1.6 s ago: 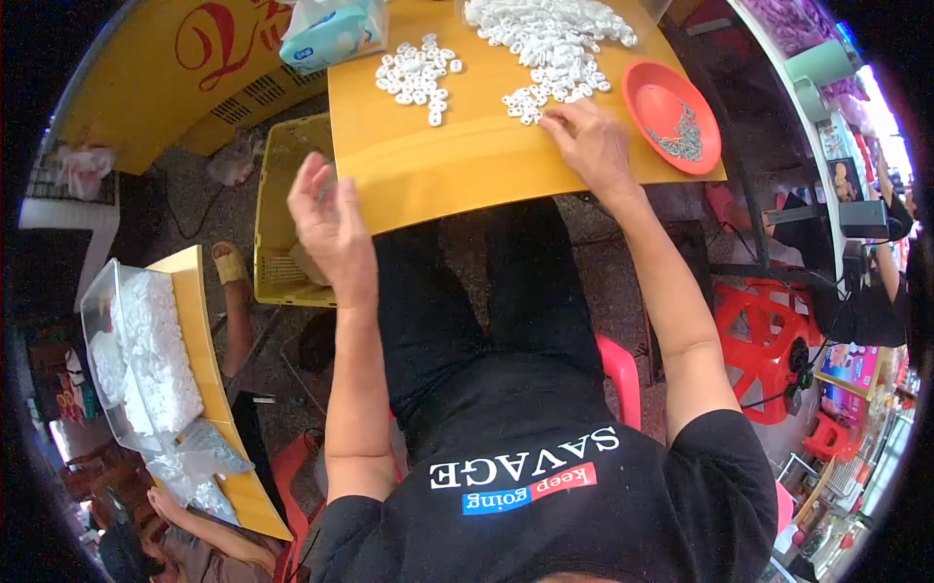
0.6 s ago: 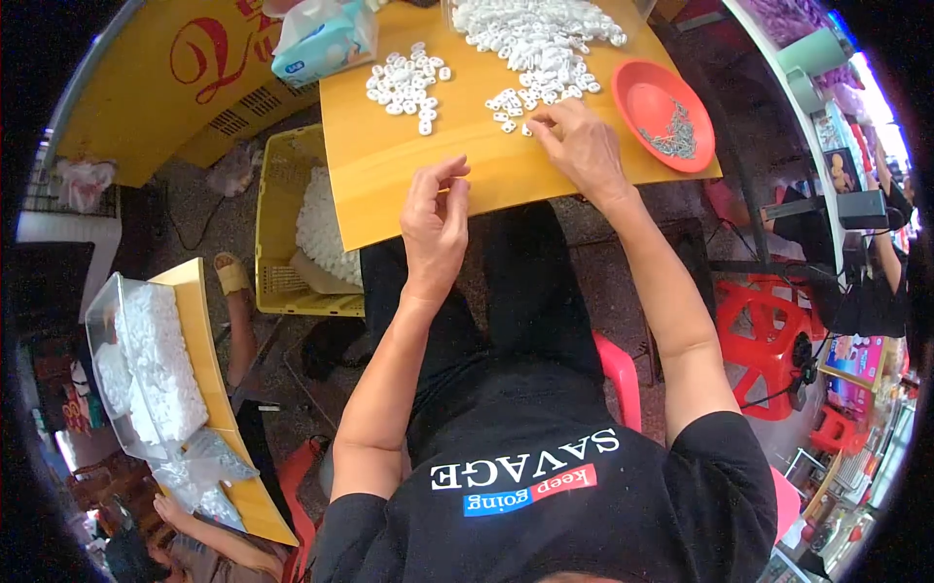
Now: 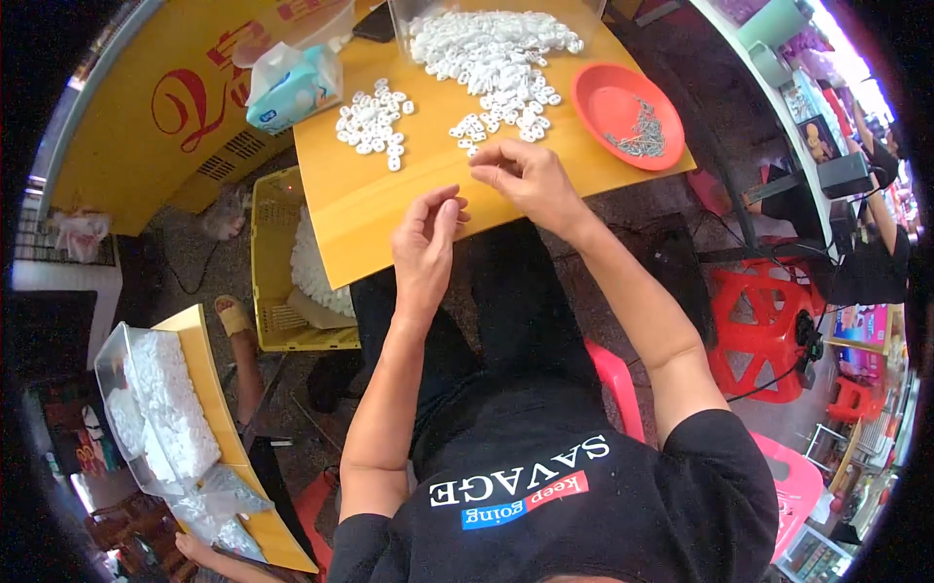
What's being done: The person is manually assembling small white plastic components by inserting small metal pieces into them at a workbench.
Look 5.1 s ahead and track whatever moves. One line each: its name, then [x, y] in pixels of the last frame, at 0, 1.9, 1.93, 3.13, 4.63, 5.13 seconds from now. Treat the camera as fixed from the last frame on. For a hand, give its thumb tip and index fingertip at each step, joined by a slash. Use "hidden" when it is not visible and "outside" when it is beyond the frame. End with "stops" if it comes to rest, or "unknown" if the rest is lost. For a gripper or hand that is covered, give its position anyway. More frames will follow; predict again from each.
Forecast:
small white plastic insert: [473, 152] [437, 188] [438, 189] [442, 176] stops
small metal spring: hidden hidden hidden [507, 135] hidden [449, 178]
left hand: [453, 204]/[456, 193] [432, 193]/[432, 188] [433, 193]/[433, 188] [438, 180]/[442, 178] [451, 190]/[455, 195] [443, 187]/[447, 193]
right hand: [479, 170]/[477, 162] [605, 88]/[610, 89] [606, 88]/[610, 88] [518, 133]/[507, 131] [458, 181]/[462, 189] [454, 179]/[462, 176]

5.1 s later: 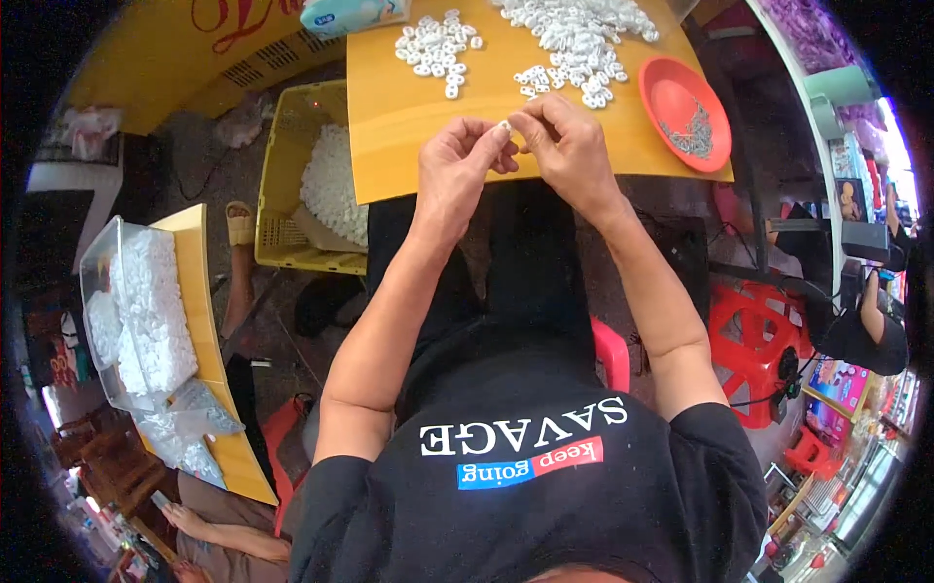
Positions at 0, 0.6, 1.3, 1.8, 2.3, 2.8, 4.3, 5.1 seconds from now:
small white plastic insert: [505, 125] [429, 121] [440, 122] [462, 124] [475, 128] [492, 128] [493, 119] [479, 130]
white oval two-hole plastic shell: [451, 90] [451, 90] [453, 101] [490, 104] [499, 114] [514, 116] [501, 115] [482, 135]
left hand: [502, 129]/[503, 136] [429, 125]/[434, 128] [434, 127]/[437, 121] [457, 127]/[463, 122] [470, 132]/[476, 128] [490, 131]/[493, 133] [496, 122]/[496, 127] [465, 127]/[502, 109]
right hand: [514, 125]/[522, 124] [471, 90]/[460, 80] [461, 102]/[461, 117] [503, 104]/[489, 96] [511, 115]/[498, 100] [528, 108]/[509, 100] [512, 112]/[502, 103] [493, 121]/[492, 88]

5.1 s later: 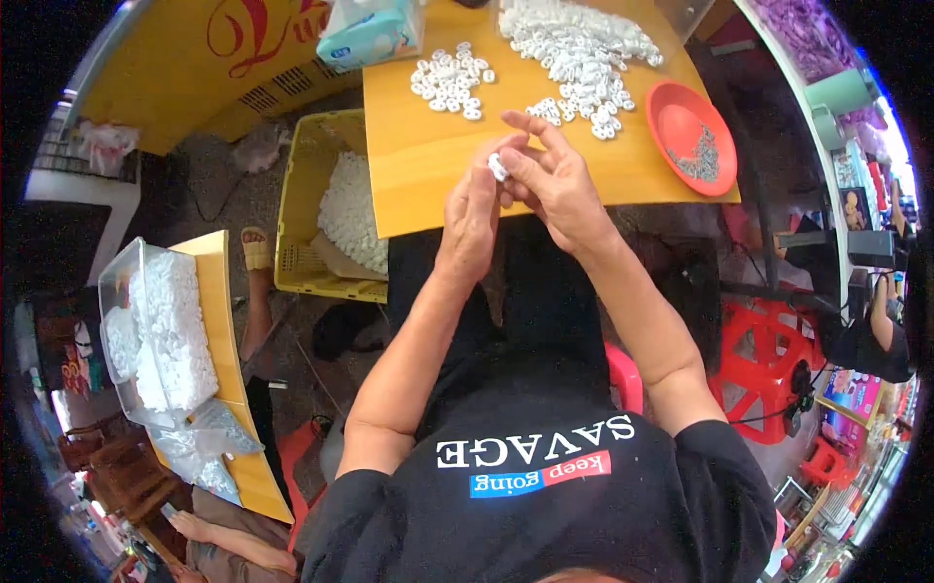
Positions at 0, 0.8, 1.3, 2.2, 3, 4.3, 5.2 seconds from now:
white oval two-hole plastic shell: [473, 114] [474, 113] [475, 107] [494, 110] [500, 137] [459, 115] [459, 115]
small white plastic insert: hidden hidden hidden hidden hidden [521, 112] [502, 141]
left hand: [481, 160]/[516, 141] [366, 163]/[372, 152] [415, 150]/[396, 125] [487, 128]/[484, 115] [496, 139]/[491, 133] [510, 131]/[511, 116] [505, 146]/[506, 145]
right hand: [508, 154]/[506, 119] [480, 150]/[479, 106] [477, 110]/[482, 101] [501, 103]/[491, 97] [511, 134]/[505, 131] [528, 110]/[527, 123] [659, 119]/[657, 116]

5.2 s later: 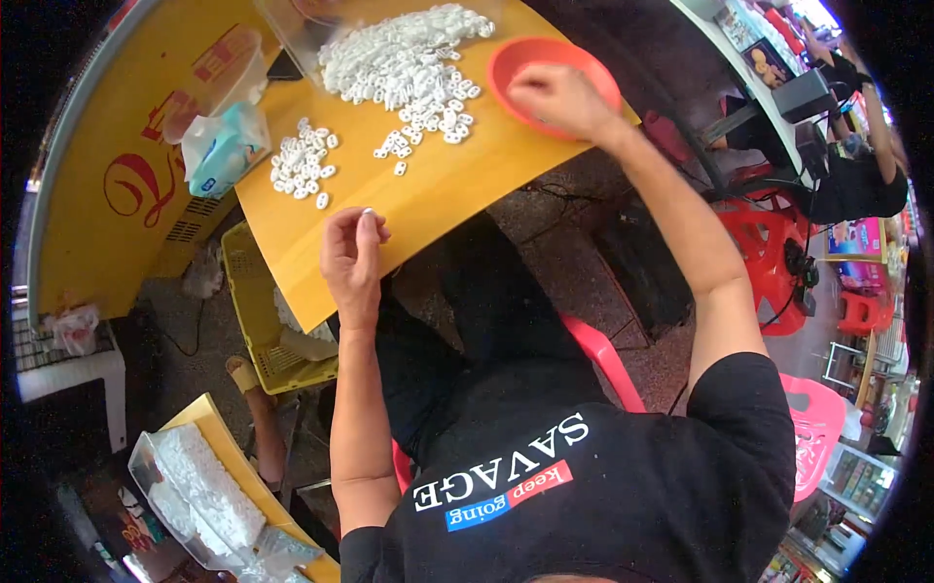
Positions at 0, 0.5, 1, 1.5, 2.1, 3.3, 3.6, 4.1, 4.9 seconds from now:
small white plastic insert: [368, 213] [346, 215] [366, 217] [370, 216] [369, 212] [376, 228] [375, 233] [382, 240] [383, 231]
left hand: [372, 217]/[373, 214] [342, 221]/[343, 214] [360, 222]/[356, 209] [366, 220]/[361, 209] [366, 216]/[361, 207] [377, 236]/[375, 223] [375, 242]/[375, 230] [382, 245]/[383, 242] [383, 237]/[385, 233]
right hand: [517, 94]/[516, 89] [579, 76]/[578, 72] [570, 97]/[571, 89] [574, 73]/[572, 69] [554, 78]/[558, 72] [387, 213]/[385, 206] [386, 209]/[380, 214] [389, 216]/[386, 223] [390, 219]/[397, 213]

